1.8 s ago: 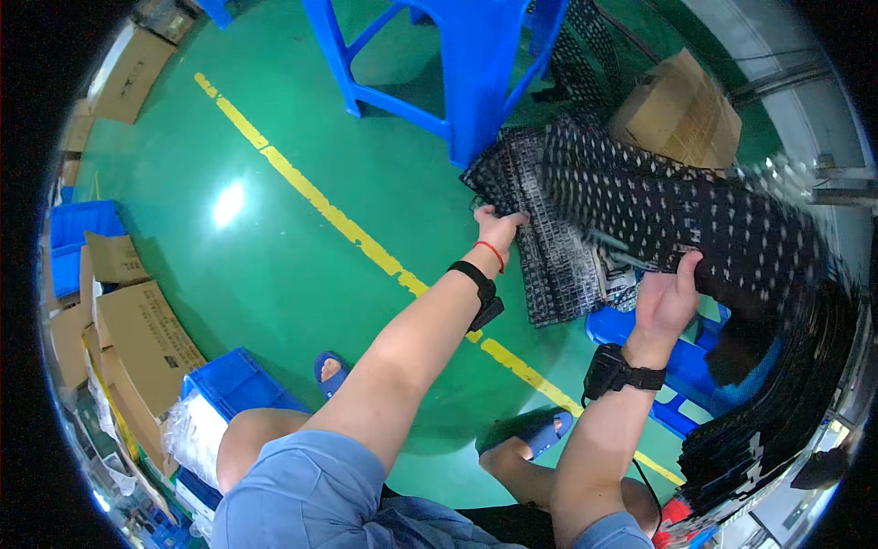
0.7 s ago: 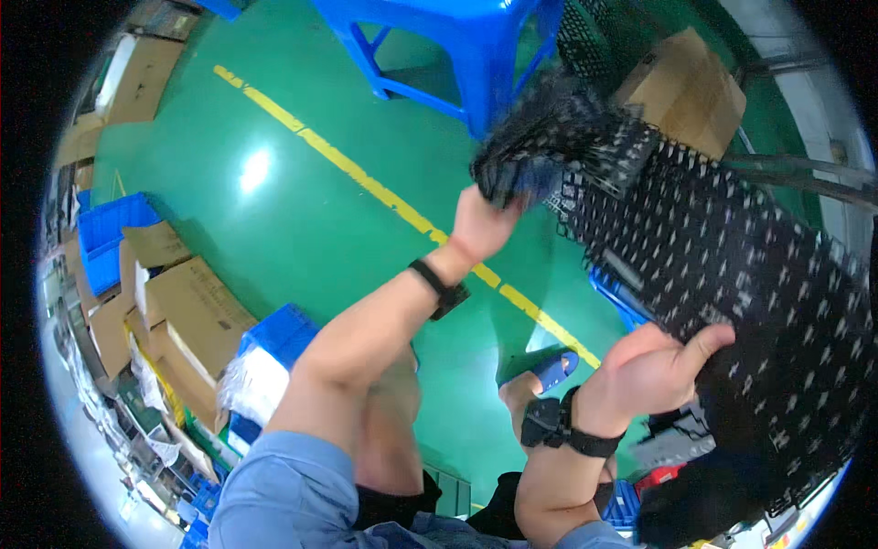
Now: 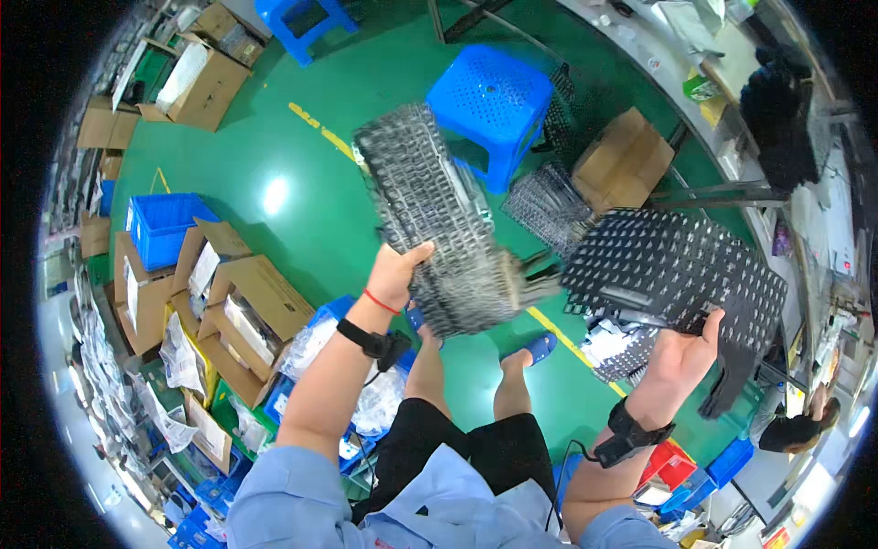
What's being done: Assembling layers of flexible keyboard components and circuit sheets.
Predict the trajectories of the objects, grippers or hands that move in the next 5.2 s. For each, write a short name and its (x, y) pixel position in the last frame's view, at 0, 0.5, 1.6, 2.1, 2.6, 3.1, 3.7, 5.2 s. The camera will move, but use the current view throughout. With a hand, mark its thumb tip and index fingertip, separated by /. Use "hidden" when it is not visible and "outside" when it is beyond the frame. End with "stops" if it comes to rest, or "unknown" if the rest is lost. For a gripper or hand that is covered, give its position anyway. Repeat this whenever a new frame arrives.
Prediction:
stack of black keyboard circuit sheets: (672, 272) (684, 300) (684, 300) (684, 300) (684, 300) (684, 300) (684, 300) hidden
stack of black and silver keyboard circuit sheets: (436, 220) (569, 259) (645, 313) (769, 400) (733, 435) (718, 401) (692, 318) (684, 290)
left hand: (429, 242)/(429, 225) (543, 271)/(559, 276) (638, 349)/(640, 323) (670, 367)/(666, 361) (654, 374)/(667, 391) (646, 408)/(650, 388) (623, 366)/(631, 346) (550, 188)/(561, 168)
right hand: (723, 308)/(715, 284) (623, 365)/(608, 357) (637, 358)/(652, 331) (749, 409)/(759, 402) (747, 412)/(754, 413) (758, 363)/(764, 358) (715, 310)/(707, 304) (529, 238)/(524, 235)

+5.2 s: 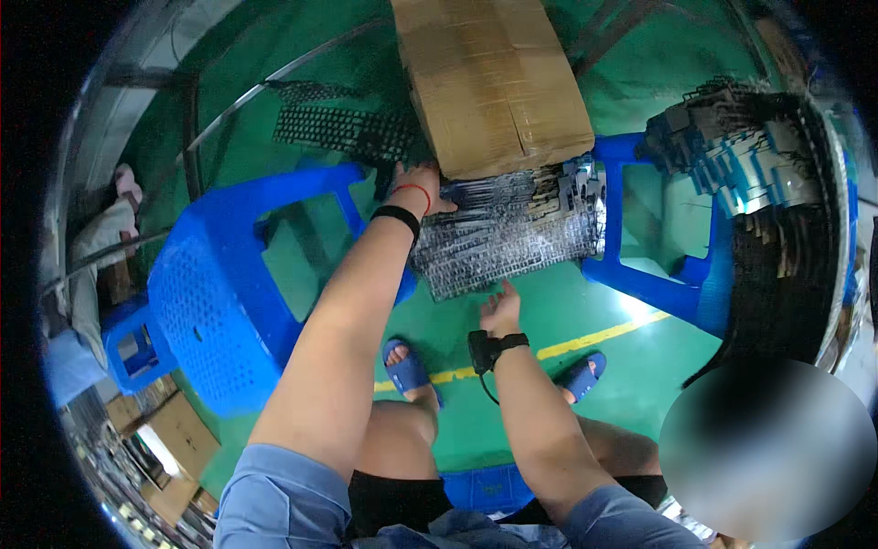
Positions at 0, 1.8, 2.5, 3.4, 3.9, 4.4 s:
stack of silver keyboard circuit sheets: (505, 231) (432, 421) outside (772, 316) (773, 290) (799, 207)
left hand: (451, 213)/(432, 168) (431, 502)/(411, 450) outside/(503, 526) (805, 226)/(756, 230) (798, 248)/(725, 230) (802, 103)/(741, 50)
right hand: (505, 284)/(497, 284) (494, 527)/(498, 474) outside (784, 401)/(781, 373) (779, 402)/(787, 370) (784, 416)/(741, 391)

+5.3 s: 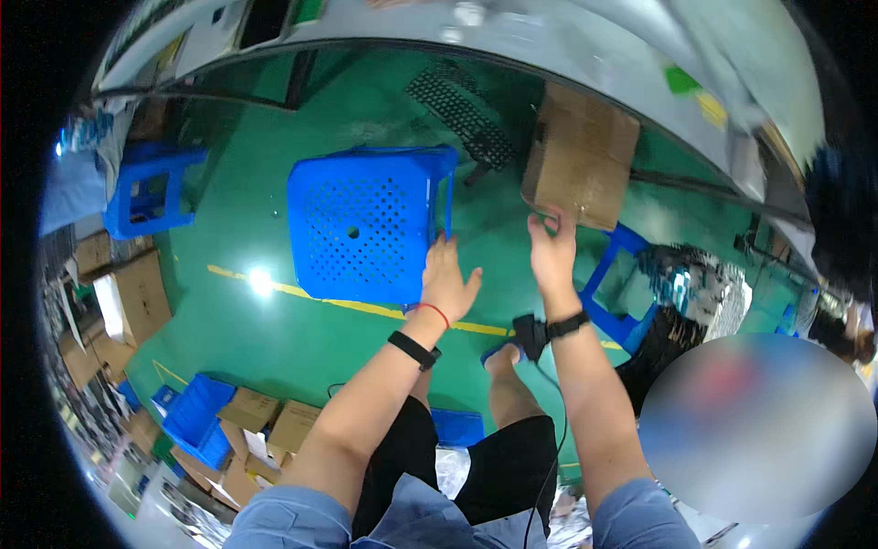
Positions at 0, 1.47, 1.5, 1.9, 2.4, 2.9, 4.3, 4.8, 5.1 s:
black keyboard grid sheet: (460, 117) (472, 267) (462, 271) (473, 232) (430, 293) (500, 280) (662, 370) (651, 296) (647, 301)
black keyboard grid sheet: (460, 77) (486, 105) (479, 109) (492, 97) (468, 200) (592, 365) (720, 456) (684, 387) (704, 376)
left hand: (471, 271)/(452, 238) (438, 250)/(439, 256) (437, 249)/(437, 254) (445, 249)/(447, 253) (377, 334)/(389, 320) (540, 418)/(557, 387) (751, 399)/(751, 420) (701, 334)/(690, 328) (682, 342)/(682, 325)
right hand: (530, 219)/(545, 207) (512, 144)/(523, 138) (509, 143)/(523, 132) (514, 145)/(525, 134) (524, 210)/(521, 199) (586, 417)/(594, 407) (698, 489)/(706, 461) (672, 422)/(672, 418) (673, 427)/(676, 419)

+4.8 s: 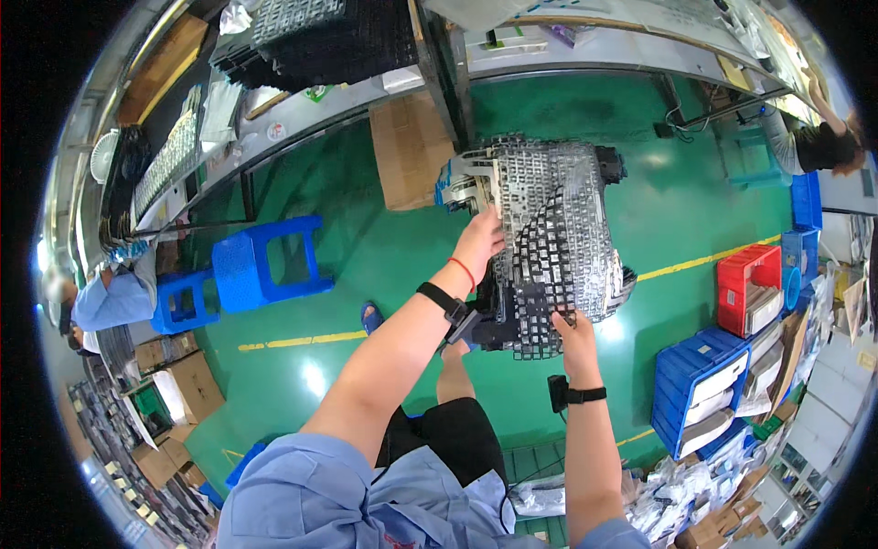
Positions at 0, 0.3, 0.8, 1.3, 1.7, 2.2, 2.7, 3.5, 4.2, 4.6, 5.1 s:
black keyboard grid sheet: (546, 274) (567, 252) (528, 379) (317, 489) (259, 461) (267, 458) (264, 452) (119, 402) (210, 437) (580, 507) (620, 223)
left hand: (485, 209)/(500, 213) (498, 230)/(488, 216) (514, 349)/(533, 331) (316, 489)/(330, 468) (246, 468)/(251, 464) (213, 478)/(245, 456) (218, 446)/(240, 427) unknown
right hand: (553, 318)/(553, 315) (563, 324)/(566, 316) (578, 419)/(570, 379) (411, 535)/(399, 498) (295, 480)/(291, 453) (354, 532)/(359, 491) (315, 514)/(315, 500) (181, 442)/(164, 377) (216, 494)/(199, 472) (614, 540)/(700, 529) (623, 250)/(628, 225)

